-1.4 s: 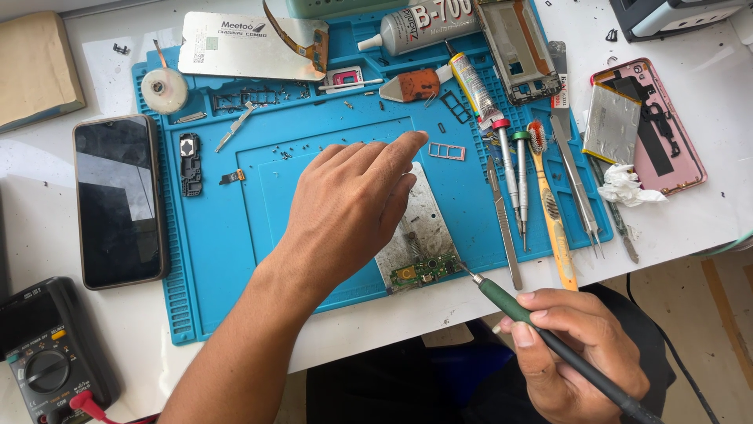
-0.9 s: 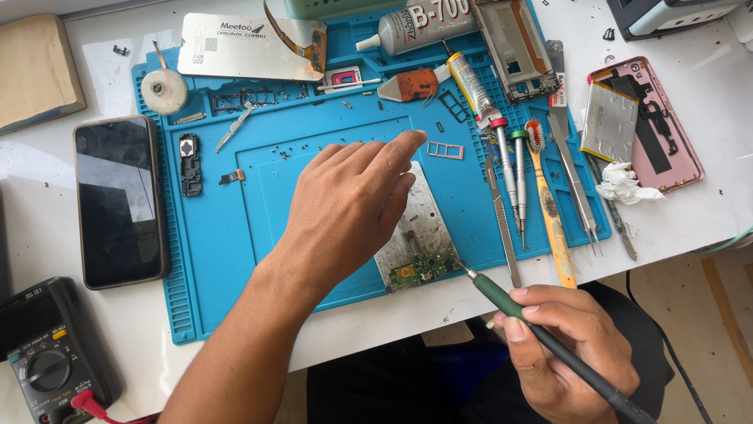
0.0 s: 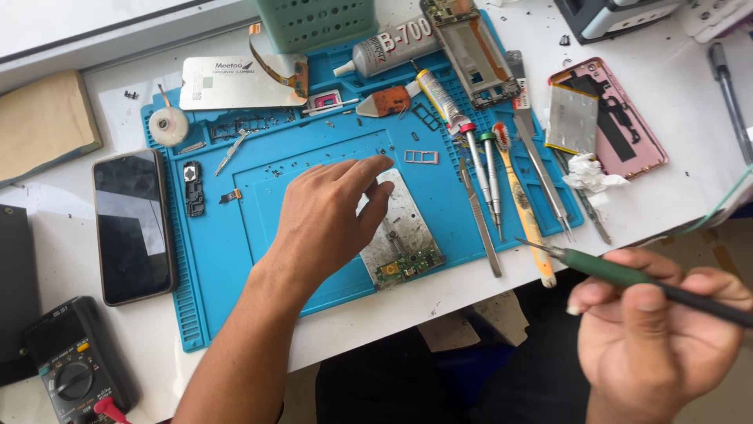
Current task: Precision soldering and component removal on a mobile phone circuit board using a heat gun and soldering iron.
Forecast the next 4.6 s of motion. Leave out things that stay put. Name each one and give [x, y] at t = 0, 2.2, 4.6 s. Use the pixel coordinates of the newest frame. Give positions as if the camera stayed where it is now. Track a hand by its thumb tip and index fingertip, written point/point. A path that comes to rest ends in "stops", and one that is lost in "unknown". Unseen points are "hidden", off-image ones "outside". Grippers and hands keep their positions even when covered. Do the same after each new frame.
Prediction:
left hand: [389, 184]/[392, 166] [379, 191]/[377, 178] [386, 183]/[388, 182]
right hand: [635, 290]/[686, 289] outside [725, 296]/[732, 292]

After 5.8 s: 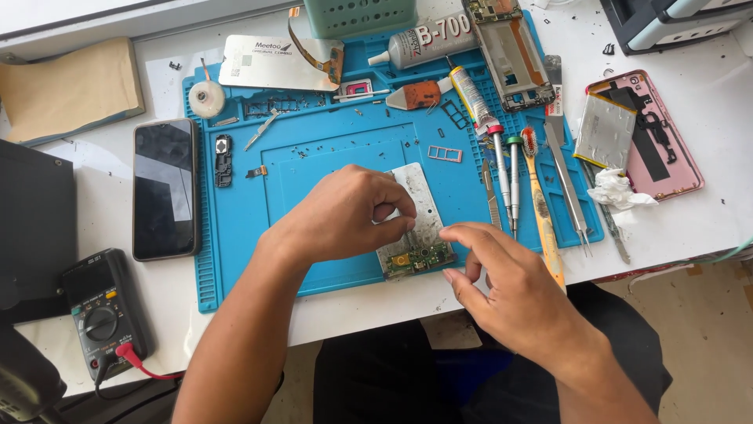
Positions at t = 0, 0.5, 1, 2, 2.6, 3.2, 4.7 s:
left hand: [402, 222]/[412, 225] [400, 226]/[412, 229] [408, 227]/[405, 228] [411, 228]/[396, 230] [406, 227]/[386, 232] [416, 229]/[394, 229] [413, 230]/[393, 228]

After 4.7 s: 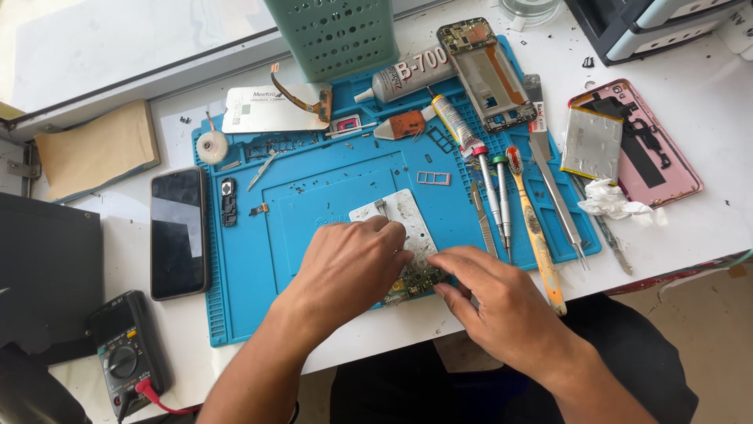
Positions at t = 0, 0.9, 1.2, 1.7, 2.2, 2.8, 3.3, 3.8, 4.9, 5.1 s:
left hand: [406, 254]/[386, 254] [392, 249]/[384, 266] [388, 242]/[380, 259] [386, 230]/[373, 254] [398, 225]/[371, 252] [387, 266]/[411, 255] [404, 282]/[424, 274] [403, 284]/[421, 272] [403, 278]/[420, 273] [403, 275]/[420, 271]

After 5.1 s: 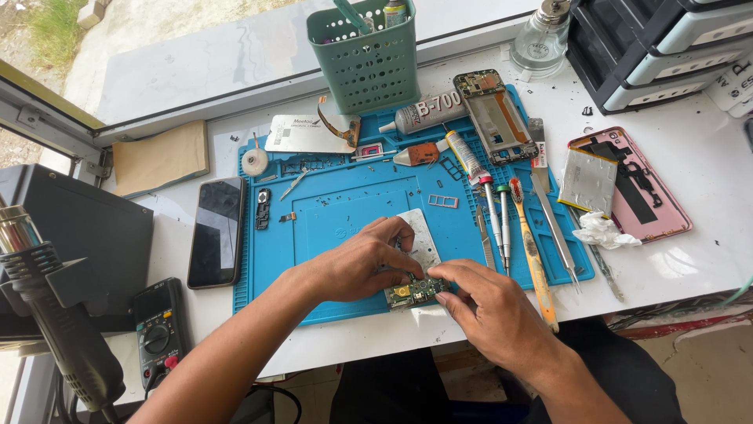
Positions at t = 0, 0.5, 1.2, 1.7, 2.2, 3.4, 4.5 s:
small green circuit board: [419, 291] [419, 290] [442, 269] [441, 271] [443, 266] [458, 284] [469, 263]
left hand: [409, 282]/[425, 280] [402, 274]/[422, 255] [427, 263]/[420, 271] [428, 267]/[418, 277] [417, 276]/[417, 255] [429, 267]/[432, 289] [399, 312]/[393, 298]
right hand: [439, 301]/[428, 269] [438, 300]/[427, 270] [459, 284]/[461, 257] [457, 284]/[461, 256] [468, 287]/[470, 256] [476, 300]/[473, 271] [477, 287]/[487, 260]

